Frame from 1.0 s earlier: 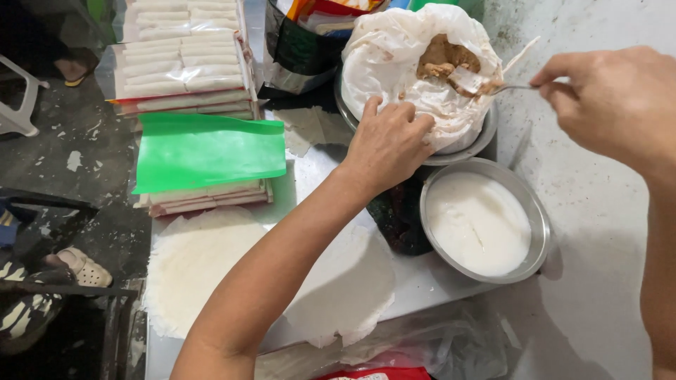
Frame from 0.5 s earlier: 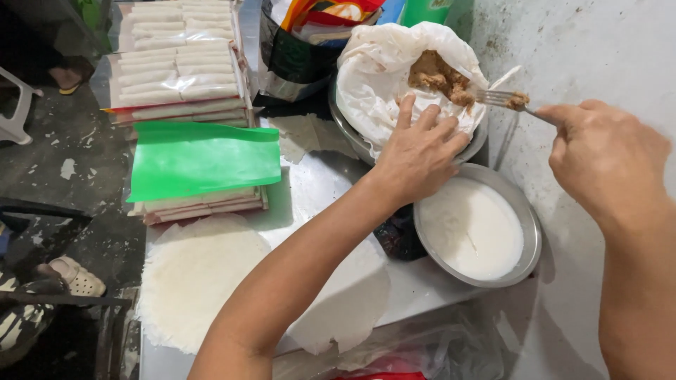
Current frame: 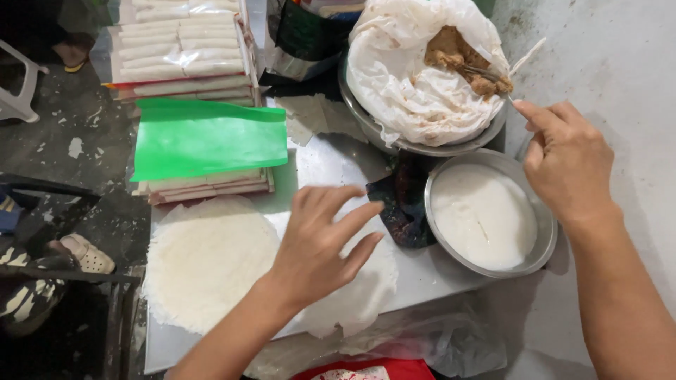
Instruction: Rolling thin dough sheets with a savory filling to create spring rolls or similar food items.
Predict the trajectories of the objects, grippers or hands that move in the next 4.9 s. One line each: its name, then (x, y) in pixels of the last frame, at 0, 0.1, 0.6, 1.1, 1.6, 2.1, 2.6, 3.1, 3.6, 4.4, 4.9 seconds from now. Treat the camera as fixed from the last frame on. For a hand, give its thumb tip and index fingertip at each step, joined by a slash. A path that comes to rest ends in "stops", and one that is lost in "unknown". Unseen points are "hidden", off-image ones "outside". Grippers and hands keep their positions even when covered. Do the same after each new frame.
metal fork: (501, 90) (501, 97) (514, 99) (535, 77) (503, 95) (515, 56) (469, 89) (434, 91) (485, 64) (480, 71) (481, 105)
white plastic bag of brown filling: (425, 70) (425, 70) (425, 70) (425, 70) (427, 64) (435, 68) (448, 70) (434, 63) (421, 58) (419, 68) (417, 70)
left hand: (381, 232)/(378, 211) (355, 264)/(350, 241) (345, 333)/(338, 300) (389, 179)/(394, 161) (437, 139)/(431, 124) (386, 98)/(358, 70) (408, 85)/(366, 3) (388, 70)/(348, 26) (362, 65)/(335, 24) (361, 78)/(339, 40) (365, 79)/(337, 39)
right hand: (550, 142)/(517, 108) (540, 149)/(513, 116) (551, 124)/(532, 102) (573, 108)/(552, 83) (547, 123)/(520, 105) (563, 96)/(531, 70) (497, 128)/(480, 102) (471, 115)/(446, 99) (520, 110)/(498, 76) (511, 96)/(486, 79) (506, 126)/(480, 109)

